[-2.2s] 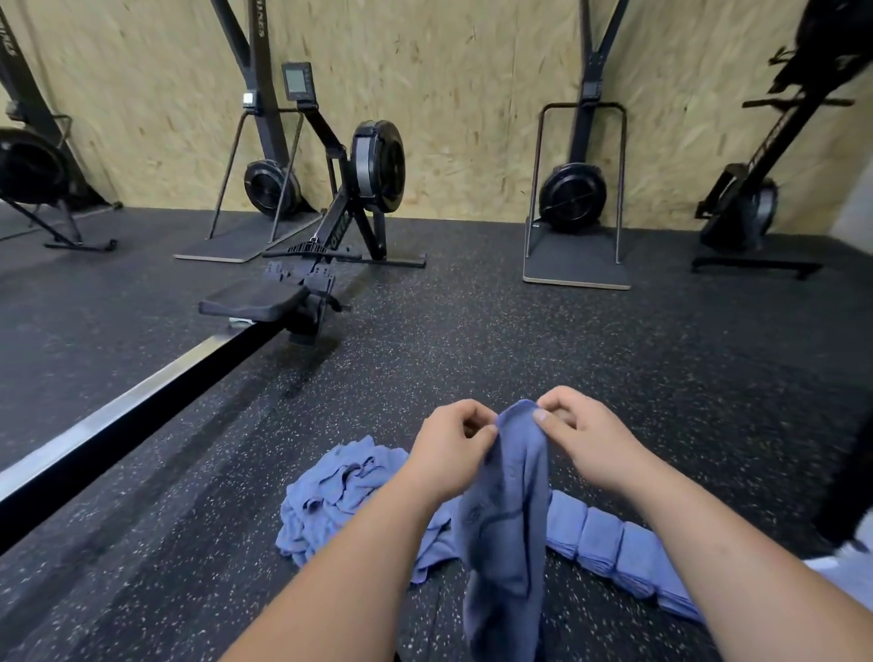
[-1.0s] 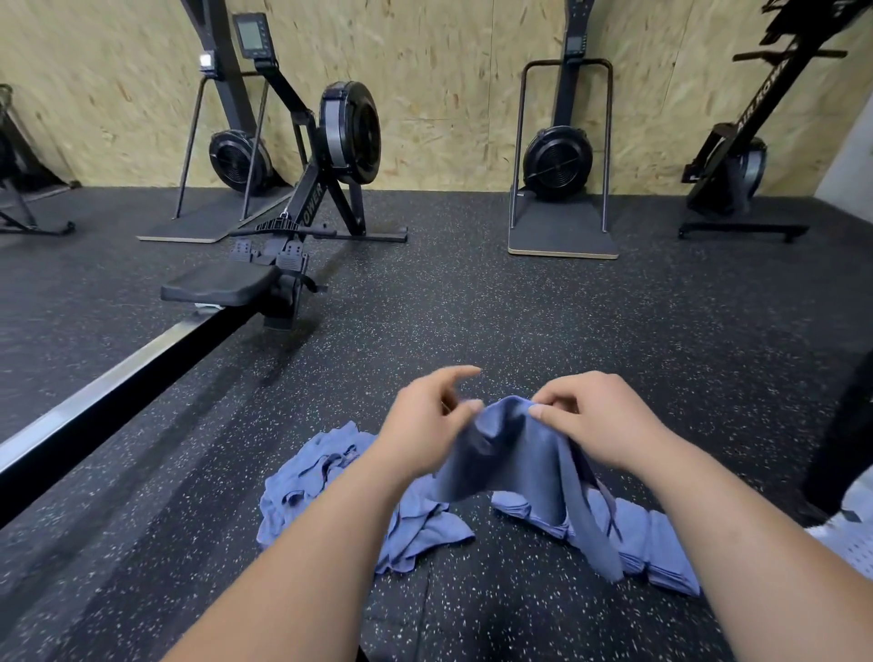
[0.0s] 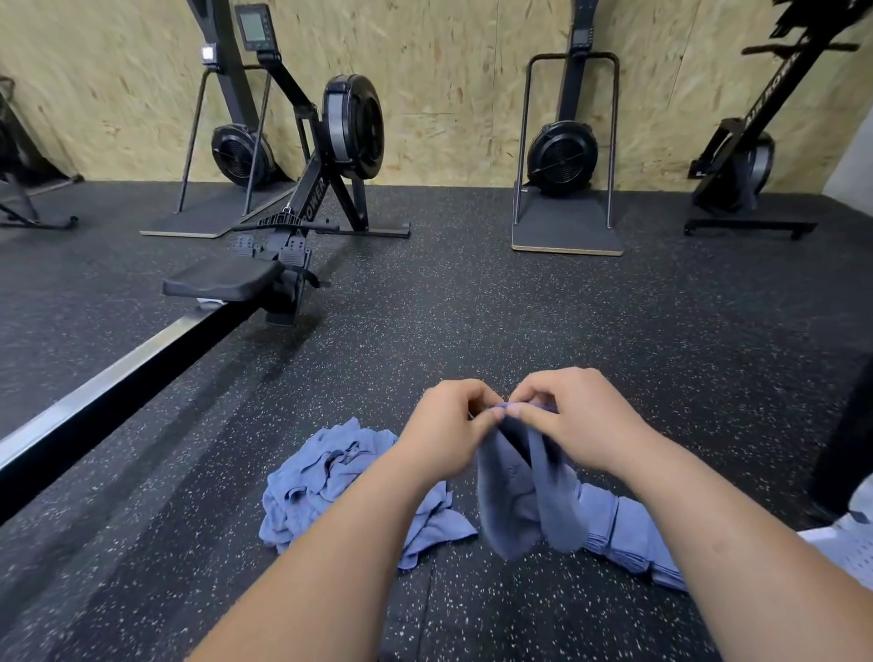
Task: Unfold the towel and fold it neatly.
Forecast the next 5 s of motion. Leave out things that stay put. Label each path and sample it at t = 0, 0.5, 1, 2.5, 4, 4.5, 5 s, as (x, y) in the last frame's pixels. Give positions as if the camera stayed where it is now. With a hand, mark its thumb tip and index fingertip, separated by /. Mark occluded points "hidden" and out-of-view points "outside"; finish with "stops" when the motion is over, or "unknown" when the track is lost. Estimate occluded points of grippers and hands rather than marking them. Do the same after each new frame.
blue microfiber towel: (525, 480) (504, 450) (519, 478) (503, 460) (499, 426) (523, 454) (521, 464)
left hand: (499, 411)/(501, 416) (444, 390)/(445, 401) (472, 390)/(476, 382) (429, 366)/(431, 356) (380, 359)/(387, 355) (435, 380)/(438, 389) (505, 385)/(503, 383)
right hand: (509, 411)/(516, 414) (569, 392)/(564, 404) (538, 414)/(519, 399) (567, 426)/(577, 420) (608, 361)/(608, 360) (598, 360)/(597, 369) (517, 381)/(514, 381)

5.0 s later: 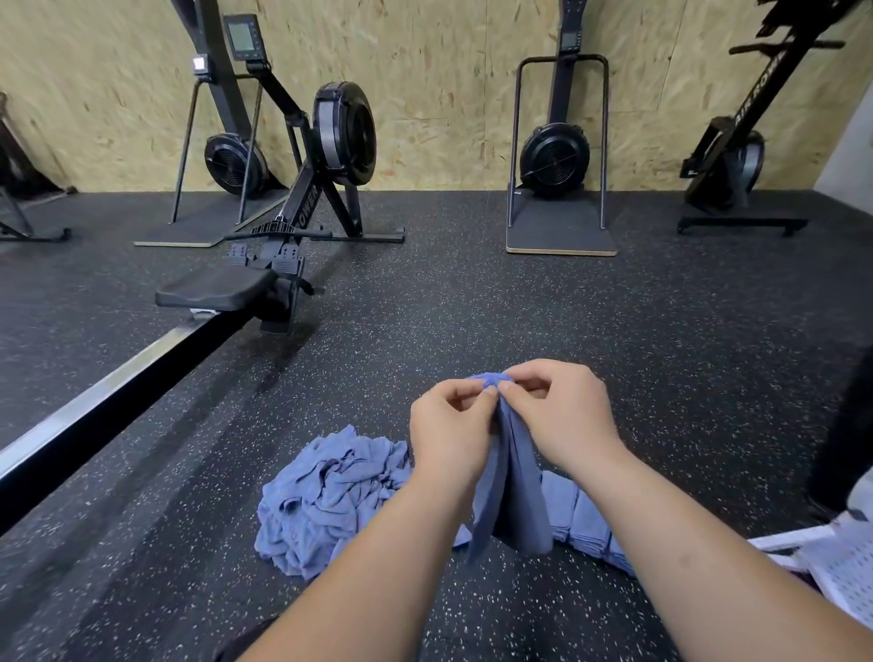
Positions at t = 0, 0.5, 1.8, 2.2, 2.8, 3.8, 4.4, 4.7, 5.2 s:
blue microfiber towel: (511, 471) (508, 472) (503, 465) (495, 474) (501, 477) (494, 427) (504, 417) stops
left hand: (494, 390)/(492, 389) (479, 388)/(494, 383) (456, 411)/(454, 411) (437, 402)/(444, 399) (493, 394)/(494, 388) (374, 384)/(372, 397) (382, 372)/(366, 350) (418, 381)/(405, 363) (414, 419)/(419, 401)
right hand: (505, 386)/(502, 387) (498, 394)/(489, 378) (555, 412)/(556, 414) (542, 410)/(543, 410) (519, 470)/(517, 446) (586, 387)/(579, 388) (594, 376)/(594, 351) (590, 386)/(591, 362) (597, 413)/(584, 381)

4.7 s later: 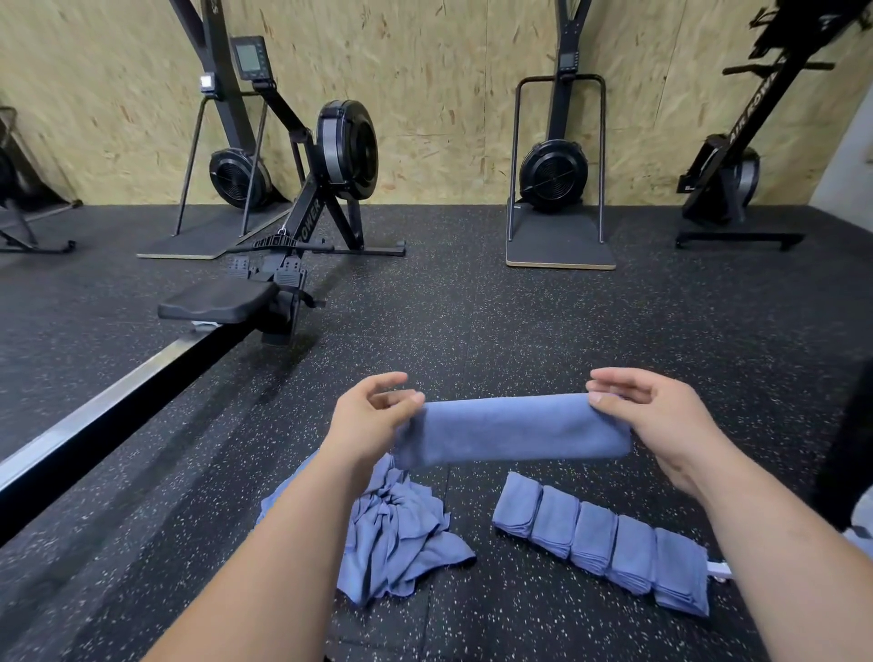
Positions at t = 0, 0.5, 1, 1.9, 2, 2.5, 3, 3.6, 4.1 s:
blue microfiber towel: (513, 427) (509, 432) (510, 409) (510, 406) (515, 404) (586, 405) (659, 521) (680, 552) (692, 563)
left hand: (419, 396)/(407, 378) (416, 434)/(420, 416) (399, 378)/(384, 419) (491, 396)/(485, 414) (490, 380)/(489, 416) (553, 412)/(549, 420) (631, 468)/(625, 499) (667, 532)/(643, 512) (668, 578)/(677, 553)
right hand: (591, 402)/(592, 378) (598, 429)/(585, 397) (606, 390)/(606, 372) (521, 413)/(521, 376) (520, 419)/(514, 376) (610, 384)/(623, 362) (658, 510)/(668, 451) (684, 565)/(699, 524) (708, 604)/(704, 559)

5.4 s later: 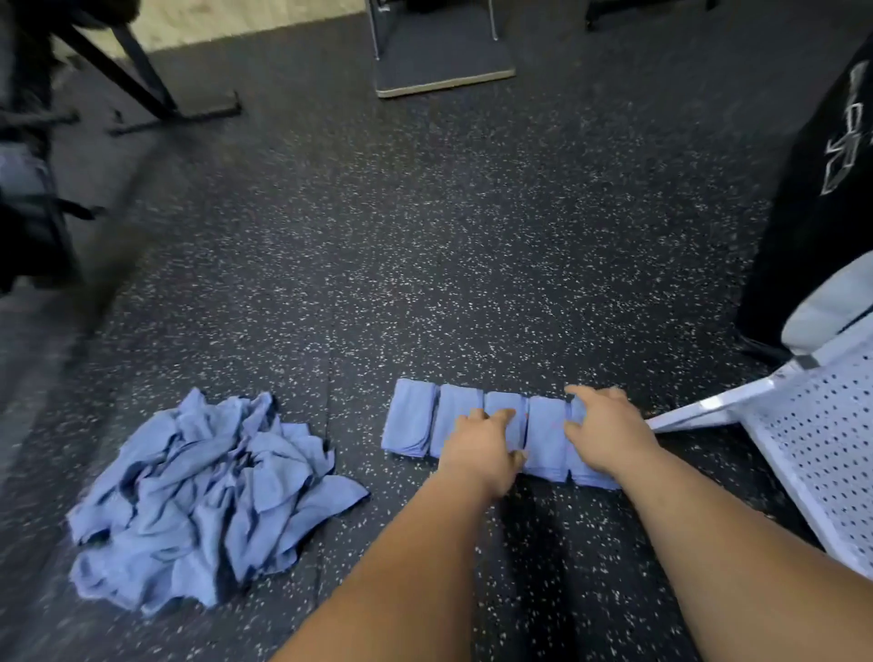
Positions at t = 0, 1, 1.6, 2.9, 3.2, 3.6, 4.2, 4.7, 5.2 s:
blue microfiber towel: (589, 450) (570, 469) stops
blue towel with logo: hidden hidden hidden outside outside outside (134, 659) (140, 565) (155, 501)
left hand: (521, 450)/(506, 407) (152, 603)/(138, 548) (176, 570)/(170, 527) outside outside outside (78, 410)/(42, 409) outside outside
right hand: (568, 423)/(568, 387) (247, 558)/(245, 510) (259, 508)/(251, 487) outside outside (84, 438)/(87, 442) (126, 427)/(94, 430) (180, 409)/(178, 407) (193, 364)/(199, 378)

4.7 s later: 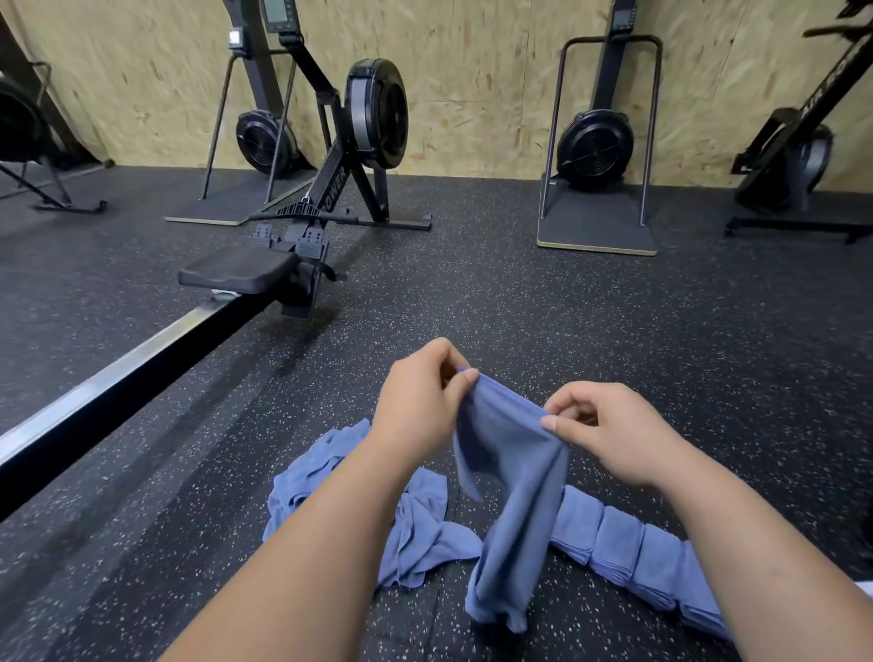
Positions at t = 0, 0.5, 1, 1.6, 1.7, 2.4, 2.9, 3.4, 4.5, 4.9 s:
blue towel with logo: (518, 491) (523, 465) (507, 488) (518, 463) (527, 478) (517, 422) (517, 433) (520, 479) (498, 452) (506, 431)
left hand: (470, 371)/(459, 378) (463, 380)/(461, 358) (506, 381)/(501, 387) (497, 403)/(503, 368) (516, 410)/(518, 405) (440, 351)/(444, 364) (422, 362)/(425, 372) (482, 379)/(489, 373) (456, 363)/(462, 356) (386, 351)/(397, 337)
right hand: (544, 426)/(549, 425) (553, 408)/(559, 415) (535, 423)/(533, 420) (535, 409)/(536, 409) (525, 408)/(527, 408) (585, 403)/(583, 403) (584, 381)/(587, 378) (540, 411)/(525, 393) (545, 441)/(573, 439) (610, 414)/(637, 420)

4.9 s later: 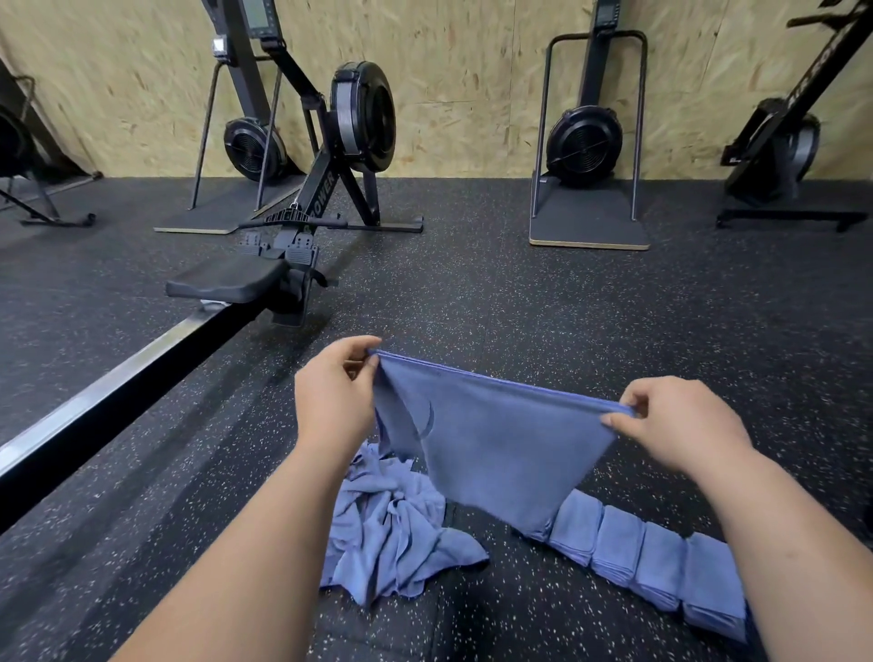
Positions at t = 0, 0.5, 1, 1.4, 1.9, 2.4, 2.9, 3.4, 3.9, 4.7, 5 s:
blue towel with logo: (498, 437) (488, 408) (499, 420) (526, 410) (523, 439) (519, 465) (514, 473) (521, 454) (537, 433) (502, 447) (499, 437)
left hand: (372, 359)/(382, 345) (365, 358)/(371, 341) (367, 355)/(370, 351) (389, 357)/(387, 360) (429, 369)/(431, 376) (500, 389)/(501, 390) (502, 385)/(512, 387) (493, 390)/(516, 380) (466, 400)/(462, 402) (459, 389)/(461, 377) (443, 390)/(439, 387)
right hand: (604, 416)/(631, 421) (641, 359)/(638, 356) (634, 358)/(631, 352) (664, 341)/(661, 340) (617, 362)/(611, 368) (519, 387)/(516, 385) (517, 384)/(510, 379) (530, 385)/(526, 377) (576, 362)/(566, 352) (582, 384)/(570, 380) (573, 382)/(557, 378)

